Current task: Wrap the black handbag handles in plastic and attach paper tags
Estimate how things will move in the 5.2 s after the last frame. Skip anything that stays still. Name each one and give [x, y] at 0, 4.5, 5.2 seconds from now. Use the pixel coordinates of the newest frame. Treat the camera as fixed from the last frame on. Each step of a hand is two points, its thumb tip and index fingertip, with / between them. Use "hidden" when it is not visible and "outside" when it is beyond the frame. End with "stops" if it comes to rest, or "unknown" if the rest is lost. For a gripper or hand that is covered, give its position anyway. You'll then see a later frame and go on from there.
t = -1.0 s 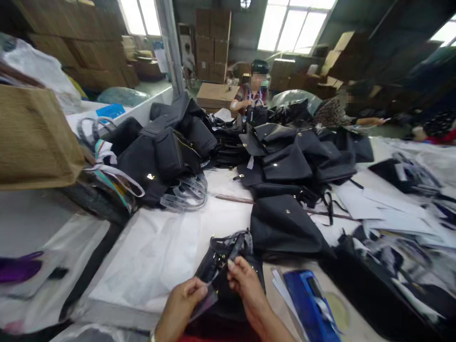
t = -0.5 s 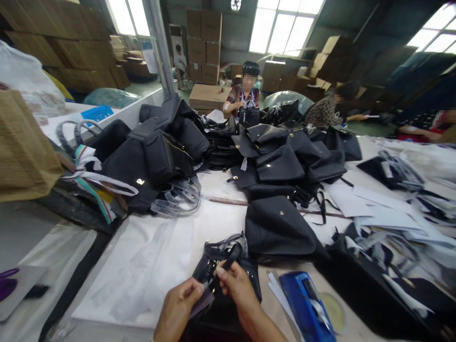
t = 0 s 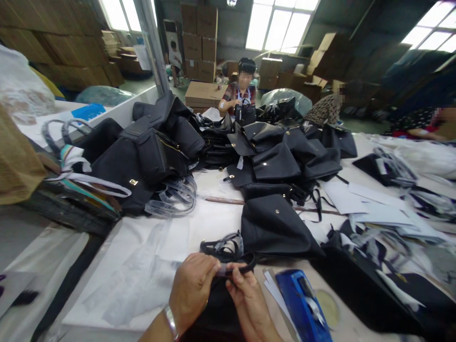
black handbag with gold zipper: [222, 296] [207, 286] [196, 278]
clear plastic handle sleeve: [139, 269] [139, 269] [152, 248]
left hand: [218, 265]/[221, 273] [156, 264]/[152, 260] [154, 245]/[160, 247]
right hand: [235, 270]/[235, 266] [241, 267]/[248, 256] [175, 260]/[172, 247]

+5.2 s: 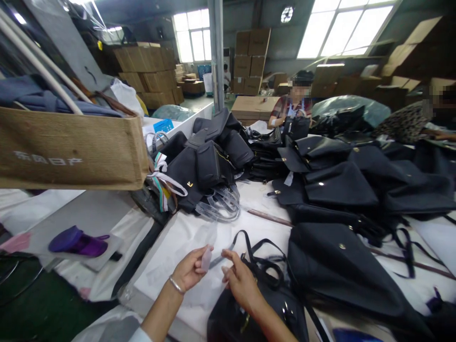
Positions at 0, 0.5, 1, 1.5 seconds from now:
clear plastic handle sleeve: [207, 249] [203, 263] [218, 271] [188, 275]
left hand: [207, 247]/[211, 250] [207, 260]/[203, 266] [219, 279]/[216, 286] [164, 263]/[162, 260]
right hand: [227, 268]/[223, 254] [225, 283]/[218, 273] [218, 269]/[222, 270] [232, 277]/[226, 268]

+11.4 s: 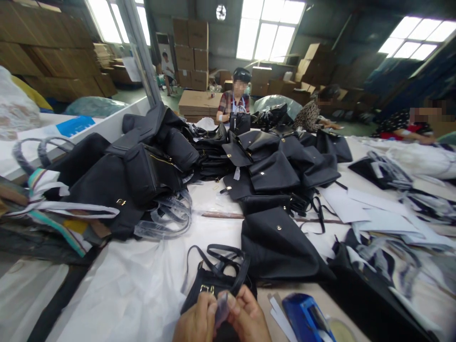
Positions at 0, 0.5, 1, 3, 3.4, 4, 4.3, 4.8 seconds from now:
black handbag with gold zipper: [216, 299] [211, 303] [210, 302] outside outside outside outside outside
clear plastic handle sleeve: [222, 309] [213, 321] [204, 321] outside outside outside outside outside
left hand: [212, 302]/[215, 308] [186, 280]/[191, 283] [182, 284]/[181, 286] unknown
right hand: [231, 301]/[230, 305] [221, 309]/[222, 299] [211, 314]/[205, 296] outside/[260, 327] outside outside/[216, 338] outside outside

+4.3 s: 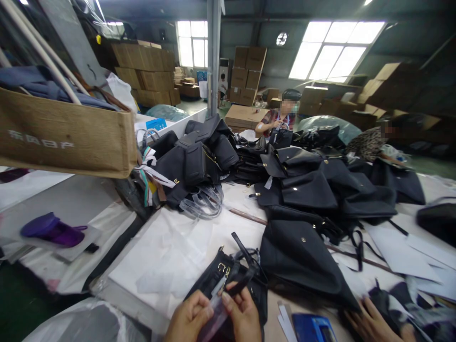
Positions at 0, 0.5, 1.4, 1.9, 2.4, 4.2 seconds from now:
black handbag with gold zipper: [228, 288] [234, 299] [246, 309] [240, 308] [225, 322] [226, 305]
clear plastic handle sleeve: [214, 318] outside outside outside outside outside
left hand: [215, 307]/[208, 314] [192, 326]/outside unknown
right hand: [225, 297]/[228, 290] [233, 294]/[227, 286] [231, 311]/[219, 311] outside/[226, 322] [213, 310]/[200, 283] outside

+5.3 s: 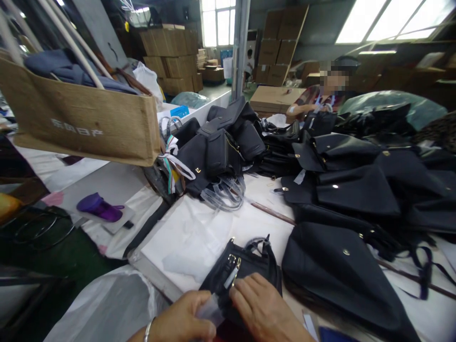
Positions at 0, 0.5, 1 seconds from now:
black handbag with gold zipper: [242, 283] [249, 284] [252, 318]
clear plastic handle sleeve: [209, 310] [190, 327] outside
right hand: [239, 302]/[236, 302] [216, 299]/[210, 284] [207, 331]/[201, 335]

